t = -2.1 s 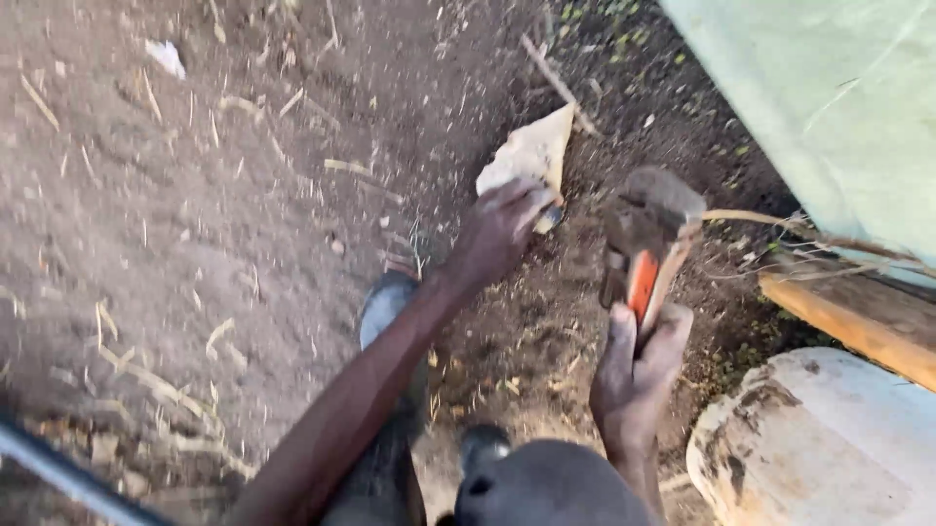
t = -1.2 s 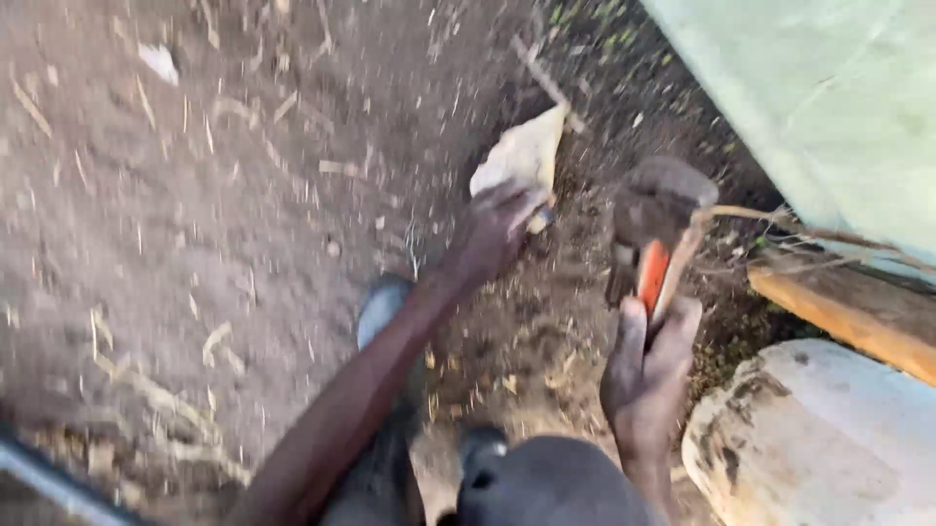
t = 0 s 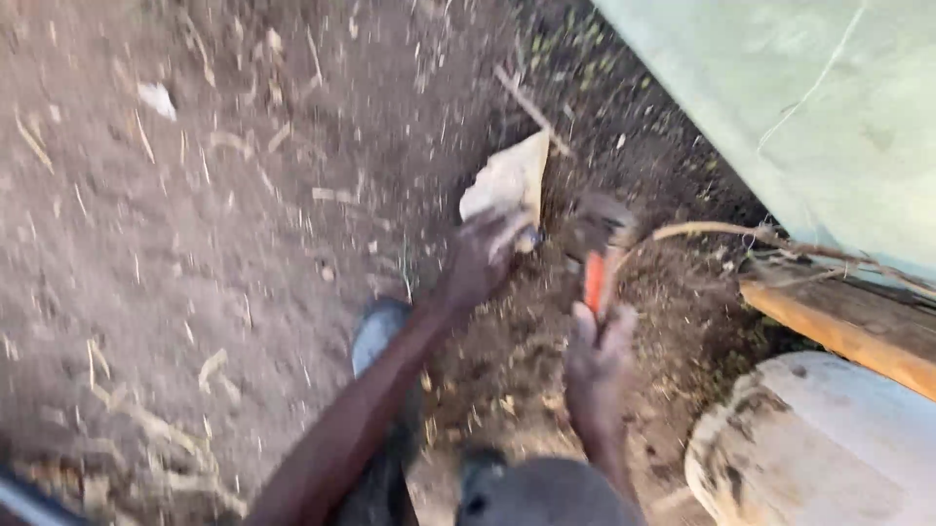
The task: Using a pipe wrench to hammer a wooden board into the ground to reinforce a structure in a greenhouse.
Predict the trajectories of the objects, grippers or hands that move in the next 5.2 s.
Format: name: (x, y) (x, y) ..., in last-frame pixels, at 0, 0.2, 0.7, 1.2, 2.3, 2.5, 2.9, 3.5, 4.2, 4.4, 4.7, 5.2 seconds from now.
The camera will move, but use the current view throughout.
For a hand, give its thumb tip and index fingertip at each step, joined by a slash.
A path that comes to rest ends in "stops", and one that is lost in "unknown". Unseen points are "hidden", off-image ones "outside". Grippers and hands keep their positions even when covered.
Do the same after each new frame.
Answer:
orange-handled pipe wrench: (595, 281) (668, 294) (647, 311) (613, 306) (606, 280) (638, 300) (584, 292) (587, 294) (583, 322) (586, 321) (583, 320) (575, 303)
left hand: (517, 234)/(534, 220) (520, 234)/(531, 220) (520, 238)/(531, 212) (523, 247)/(528, 222) (519, 237)/(532, 217) (521, 237)/(530, 214) (518, 250)/(526, 226) (521, 237)/(527, 219) (536, 234)/(553, 219) (527, 237)/(539, 229) (525, 232)/(514, 230) (526, 228)/(521, 216)
right hand: (591, 311)/(596, 317) (640, 327)/(649, 320) (619, 337)/(627, 346) (591, 329)/(603, 324) (590, 312)/(593, 325) (617, 331)/(618, 337) (576, 335)/(580, 347) (579, 317)/(581, 326) (580, 342)/(599, 332) (580, 340)/(587, 334) (579, 342)/(583, 340) (573, 329)/(571, 337)

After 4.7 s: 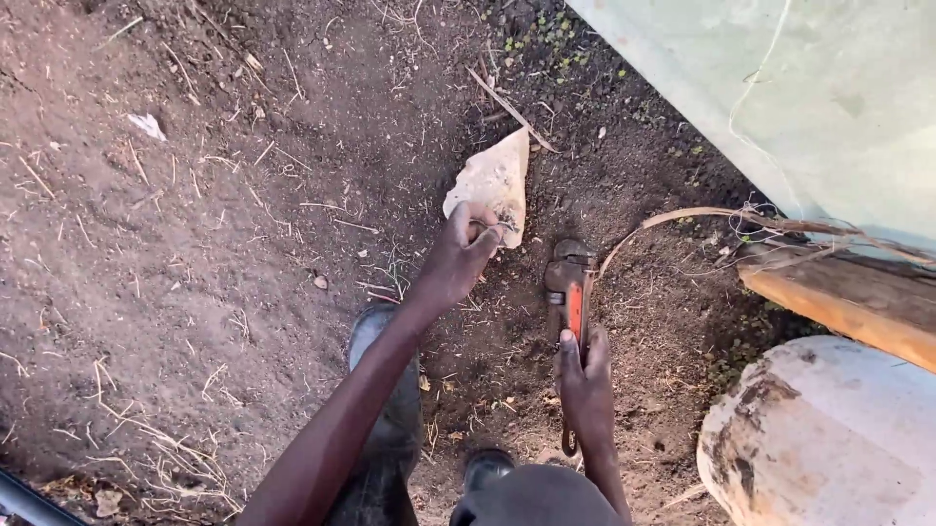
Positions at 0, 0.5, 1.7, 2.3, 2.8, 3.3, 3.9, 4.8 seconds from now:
orange-handled pipe wrench: (572, 314) (558, 297) (544, 283) (548, 258) (542, 269) (560, 261) (567, 292) (549, 289)
left hand: (501, 228)/(495, 227) (500, 223)/(499, 213) (497, 226)/(490, 222) (500, 215)/(493, 209) (494, 223)/(487, 218) (501, 222)/(494, 214) (505, 218)/(492, 217) (508, 228)/(488, 207)
right hand: (568, 336)/(574, 335) (556, 322)/(558, 332) (536, 305)/(542, 314) (535, 289)/(544, 293) (538, 298)/(542, 306) (547, 291)/(552, 300) (553, 317)/(558, 315) (551, 316)/(549, 321)

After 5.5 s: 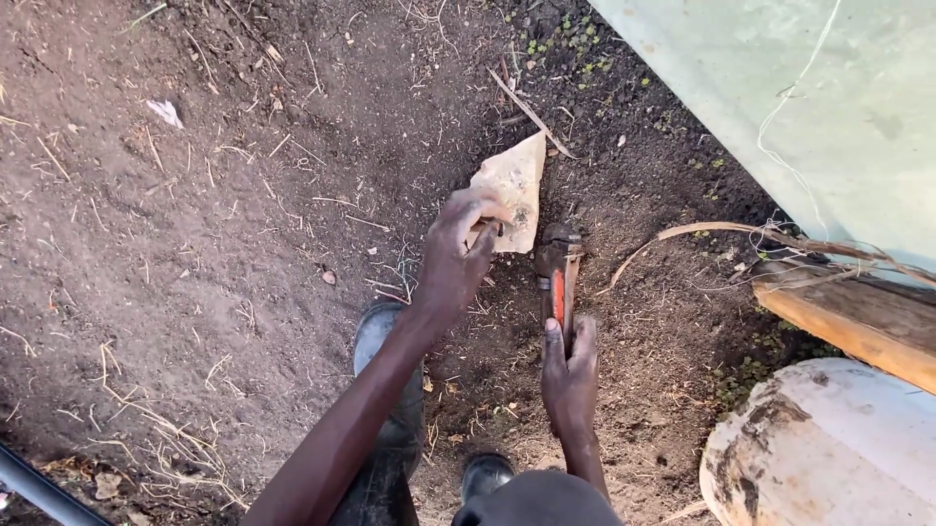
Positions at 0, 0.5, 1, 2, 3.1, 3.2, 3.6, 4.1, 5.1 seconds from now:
orange-handled pipe wrench: (559, 300) (560, 301) (569, 300) (540, 272) (555, 286) (560, 279) (549, 278) (574, 294) (560, 276)
small dark metal piece: (503, 221) (508, 215) (507, 234) (506, 243) (511, 252) (515, 247) (511, 261) (517, 254) (522, 260)
left hand: (496, 227)/(490, 203) (518, 228)/(506, 202) (502, 246)/(512, 243) (504, 257)/(493, 233) (516, 268)/(496, 245) (517, 269)/(499, 247) (508, 272)/(493, 258) (512, 269)/(516, 263) (511, 271)/(513, 264)
right hand: (559, 327)/(561, 328) (555, 326)/(560, 326) (568, 325)/(569, 331) (533, 306)/(537, 312) (562, 320)/(565, 318) (568, 320)/(570, 320) (560, 310)/(571, 306) (583, 326)/(590, 316) (570, 301)/(581, 296)

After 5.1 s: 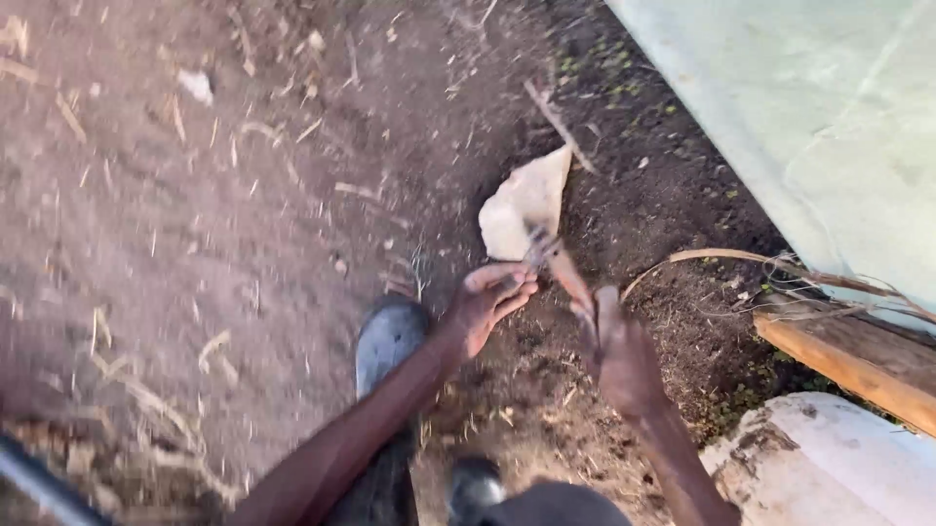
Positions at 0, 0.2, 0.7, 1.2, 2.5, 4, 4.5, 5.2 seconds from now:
orange-handled pipe wrench: (569, 279) (575, 268) (576, 263) (576, 264) (603, 287) (574, 295) (561, 330) (547, 329)
small dark metal piece: (532, 260) (531, 258) (538, 255) (536, 252) (533, 245) (524, 222) (532, 233) (532, 233)
left hand: (521, 270)/(522, 263) (522, 267)/(524, 263) (538, 275)/(540, 259) (528, 256)/(537, 261) (521, 248)/(524, 255) (512, 222)/(517, 238) (521, 288)/(536, 280) (532, 320)/(524, 289)
right hand: (578, 304)/(586, 301) (581, 297)/(588, 297) (579, 299)/(585, 300) (581, 300)/(584, 301) (599, 315)/(597, 311) (572, 319)/(563, 305) (560, 364)/(544, 344) (539, 358)/(540, 348)

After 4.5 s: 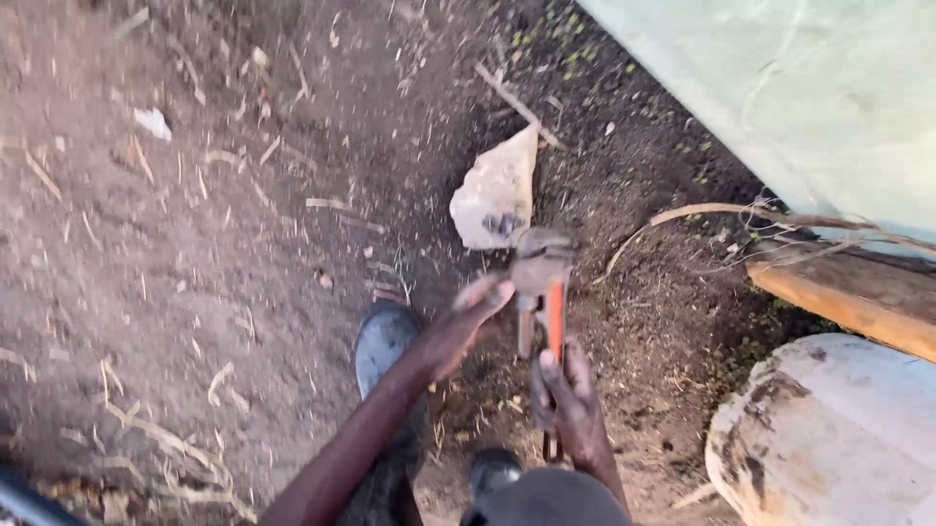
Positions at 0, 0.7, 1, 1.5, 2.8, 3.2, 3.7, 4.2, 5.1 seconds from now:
orange-handled pipe wrench: (551, 321) (539, 322) (546, 324) (547, 334) (572, 334) (560, 320) (542, 286) (534, 256) (517, 228)
small dark metal piece: (505, 225) (505, 225) (505, 225) (505, 225) (509, 225) (483, 204) (474, 206) (485, 197) (476, 172)
left hand: (501, 285)/(521, 275) (520, 315)/(511, 285) (518, 316)/(519, 282) (521, 321)/(525, 293) (498, 246)/(495, 219) (480, 214)/(474, 209) (461, 198)/(463, 199) (469, 203)/(473, 189) (463, 188)/(464, 182)
right hand: (552, 356)/(538, 337) (533, 352)/(537, 341) (541, 357)/(555, 333) (538, 363)/(537, 355) (559, 363)/(558, 360) (546, 351)/(550, 348) (530, 322)/(536, 322) (524, 287)/(530, 285) (514, 273)/(520, 269)

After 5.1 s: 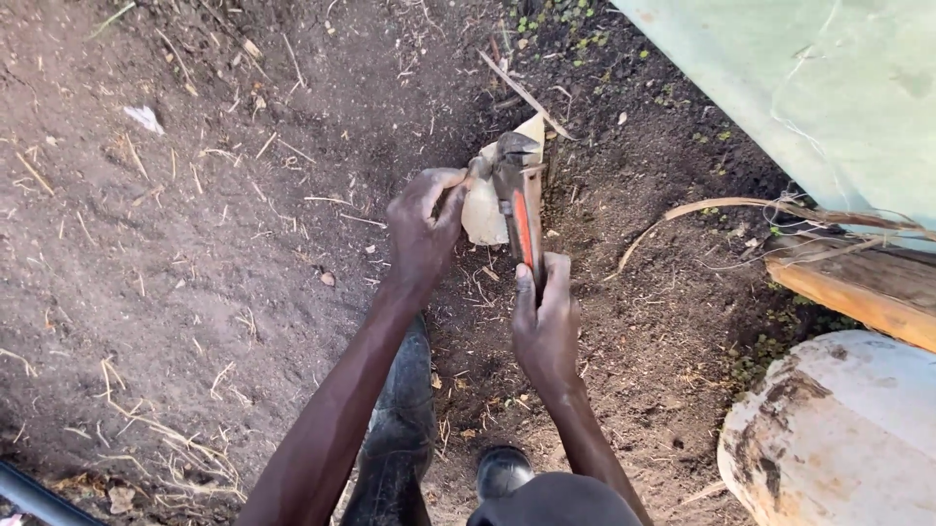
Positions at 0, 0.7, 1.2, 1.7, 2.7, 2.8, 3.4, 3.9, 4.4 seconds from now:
orange-handled pipe wrench: (522, 228) (521, 214) (536, 229) (529, 221) (544, 209) (566, 197) (569, 233) (570, 256) (573, 260)
small dark metal piece: (478, 169) (475, 158) (485, 194) (488, 183) (492, 182) (492, 182) (514, 180) (503, 217) (508, 206)
left hand: (465, 187)/(465, 181) (454, 198)/(454, 194) (479, 212)/(475, 206) (482, 208)/(482, 186) (488, 205)/(473, 162) (496, 205)/(475, 164) (513, 207)/(504, 177) (489, 226)/(492, 212) (495, 220)/(492, 215)
right hand: (520, 276)/(527, 271) (515, 270)/(524, 265) (537, 269)/(536, 263) (539, 268)/(545, 256) (549, 251)/(549, 245) (566, 249)/(561, 245) (568, 273)/(557, 269) (568, 287)/(560, 288) (559, 289)/(586, 279)

